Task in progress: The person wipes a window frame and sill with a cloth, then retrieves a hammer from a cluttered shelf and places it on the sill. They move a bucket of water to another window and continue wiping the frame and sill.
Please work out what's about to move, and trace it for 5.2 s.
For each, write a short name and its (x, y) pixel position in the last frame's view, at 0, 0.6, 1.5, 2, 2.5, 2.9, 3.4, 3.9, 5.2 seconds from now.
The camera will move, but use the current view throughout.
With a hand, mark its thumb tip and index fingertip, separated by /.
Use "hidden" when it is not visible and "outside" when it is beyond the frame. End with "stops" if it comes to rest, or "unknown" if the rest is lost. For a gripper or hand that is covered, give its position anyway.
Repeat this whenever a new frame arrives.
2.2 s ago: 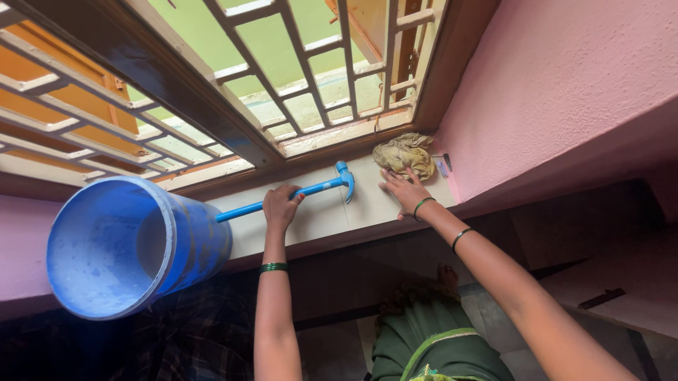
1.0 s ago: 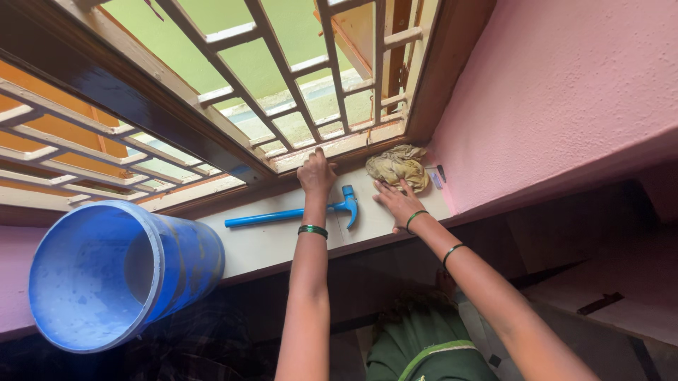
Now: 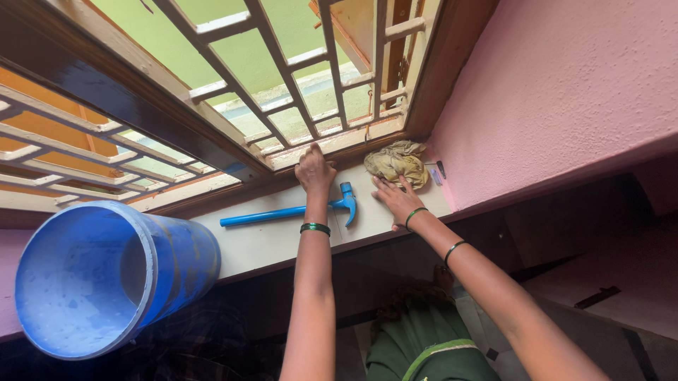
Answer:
blue claw hammer: (291, 212) (291, 212) (291, 212) (291, 212) (291, 212) (291, 212) (291, 212) (291, 212) (263, 344)
beige cleaning cloth: (396, 164) (396, 164) (382, 166) (376, 172) (386, 172) (391, 223) (389, 209) (386, 197) (370, 192)
left hand: (335, 163)/(314, 148) (310, 219)/(282, 212) (317, 252)/(288, 228) (315, 255)/(293, 234) (317, 253)/(289, 227) (317, 253)/(288, 226) (318, 253)/(288, 227) (318, 250)/(286, 226) (270, 302)/(262, 313)
right hand: (397, 231)/(372, 192) (397, 232)/(374, 193) (378, 165)/(379, 146) (377, 171)/(382, 151) (389, 186)/(381, 170) (389, 222)/(389, 205) (389, 214)/(386, 199) (388, 209)/(377, 189) (358, 204)/(351, 186)

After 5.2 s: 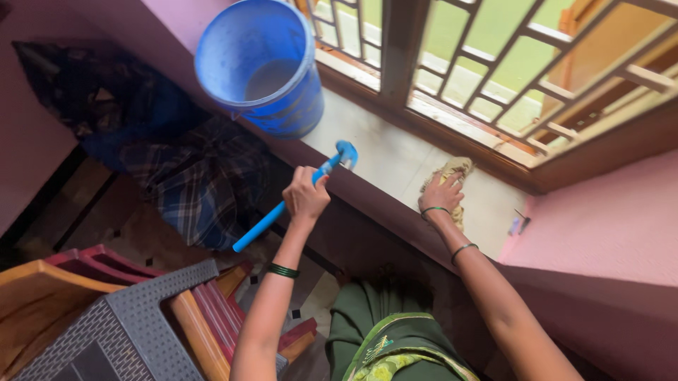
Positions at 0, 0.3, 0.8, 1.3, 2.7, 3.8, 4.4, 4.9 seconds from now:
blue claw hammer: (299, 195) (250, 157) (240, 126) (244, 126) (204, 129) (274, 161) (307, 180) (256, 191)
blue plastic bucket: (262, 69) (262, 69) (262, 69) (262, 69) (263, 67) (351, 113) (392, 133) (394, 135)
beige cleaning cloth: (448, 188) (400, 166) (355, 119) (357, 159) (318, 102) (398, 171) (442, 195) (362, 226)
left hand: (328, 176)/(317, 176) (267, 131)/(253, 111) (255, 101)/(256, 92) (256, 102)/(257, 98) (224, 104)/(197, 78) (308, 151)/(281, 115) (348, 183)/(326, 140) (272, 163)/(273, 156)
right hand: (432, 187)/(440, 171) (386, 165)/(384, 149) (338, 123)/(333, 110) (360, 178)/(345, 164) (301, 66)/(319, 78) (396, 138)/(404, 144) (441, 159)/(445, 167) (346, 201)/(356, 196)

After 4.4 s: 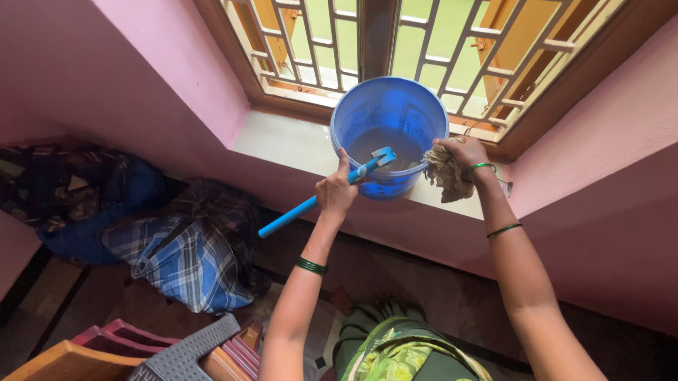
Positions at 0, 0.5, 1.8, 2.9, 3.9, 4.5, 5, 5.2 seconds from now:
blue claw hammer: (328, 192) (285, 213) (206, 205) (227, 187) (294, 140) (300, 134) stops
beige cleaning cloth: (447, 173) (395, 212) (283, 134) (307, 164) (302, 193) (298, 173) (406, 105) (400, 117)
left hand: (369, 180)/(341, 148) (299, 179)/(297, 174) (217, 170)/(215, 176) (243, 157)/(236, 161) (313, 137)/(316, 130) (315, 138)/(320, 132) (320, 106)/(323, 102) (334, 92)/(337, 91)
right hand: (438, 142)/(441, 151) (373, 194)/(377, 191) (259, 133)/(262, 117) (296, 163)/(292, 148) (302, 168)/(294, 161) (303, 142)/(293, 130) (408, 100)/(409, 75) (395, 106)/(399, 86)

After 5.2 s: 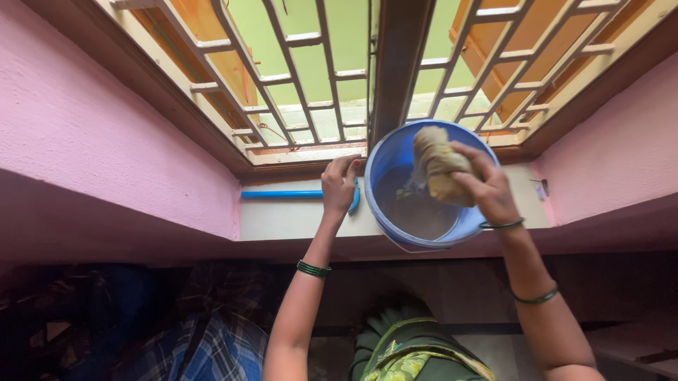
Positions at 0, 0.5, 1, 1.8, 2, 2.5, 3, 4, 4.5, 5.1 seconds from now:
blue plastic bucket: (426, 187) (432, 185) (421, 187) (477, 242) (532, 283) outside outside outside outside outside
beige cleaning cloth: (442, 167) (425, 206) stops
left hand: (359, 161)/(358, 157) (386, 168)/(374, 151) (372, 169)/(362, 165) (437, 207)/(433, 192) (503, 236)/(502, 220) outside outside outside outside outside
right hand: (460, 174)/(453, 148) (493, 172)/(484, 160) (478, 177)/(487, 170) (549, 268)/(559, 256) (608, 332)/(615, 321) outside outside outside outside outside

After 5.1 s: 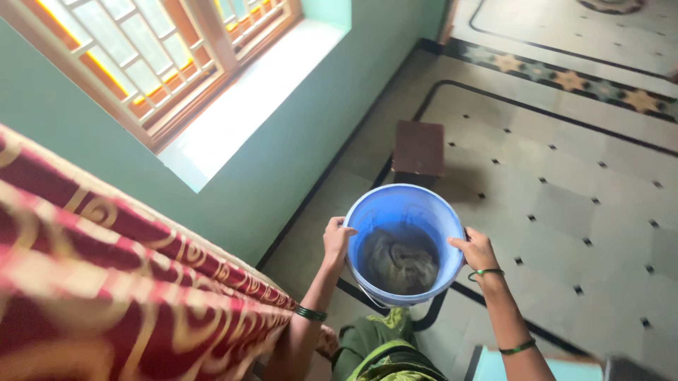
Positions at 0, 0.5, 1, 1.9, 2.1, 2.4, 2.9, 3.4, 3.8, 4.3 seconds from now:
blue plastic bucket: (404, 246) (341, 143) (277, 85) (236, 70) stops
left hand: (352, 229)/(347, 220) (298, 141)/(290, 138) (238, 92)/(228, 93) (199, 74)/(190, 89) (206, 91)/(196, 105) (219, 167)/(208, 181) (382, 339)/(367, 358) outside outside outside
right hand: (449, 239)/(449, 236) (372, 122)/(372, 121) (295, 52)/(293, 55) (252, 37)/(254, 41) (255, 26)/(254, 22) (249, 79)/(246, 80) (344, 252)/(339, 261) outside outside unknown

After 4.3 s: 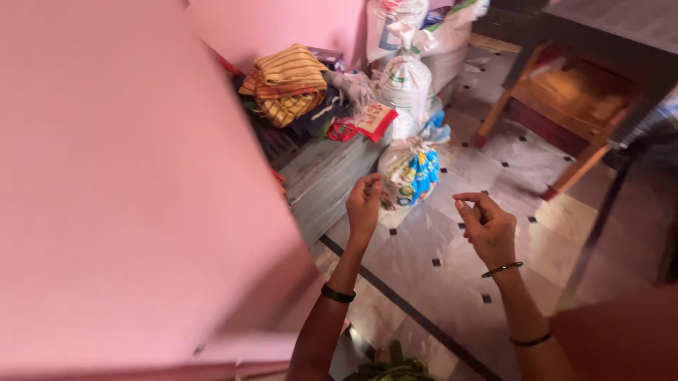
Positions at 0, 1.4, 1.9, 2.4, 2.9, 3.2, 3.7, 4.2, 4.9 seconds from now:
left hand: (379, 184)/(380, 178) (244, 179)/(234, 174) (274, 209)/(262, 209) (328, 257)/(319, 260) outside outside outside outside unknown
right hand: (460, 202)/(458, 198) (197, 28)/(170, 5) (92, 3)/outside (285, 122)/(281, 120) (386, 342)/(391, 369) outside outside outside outside

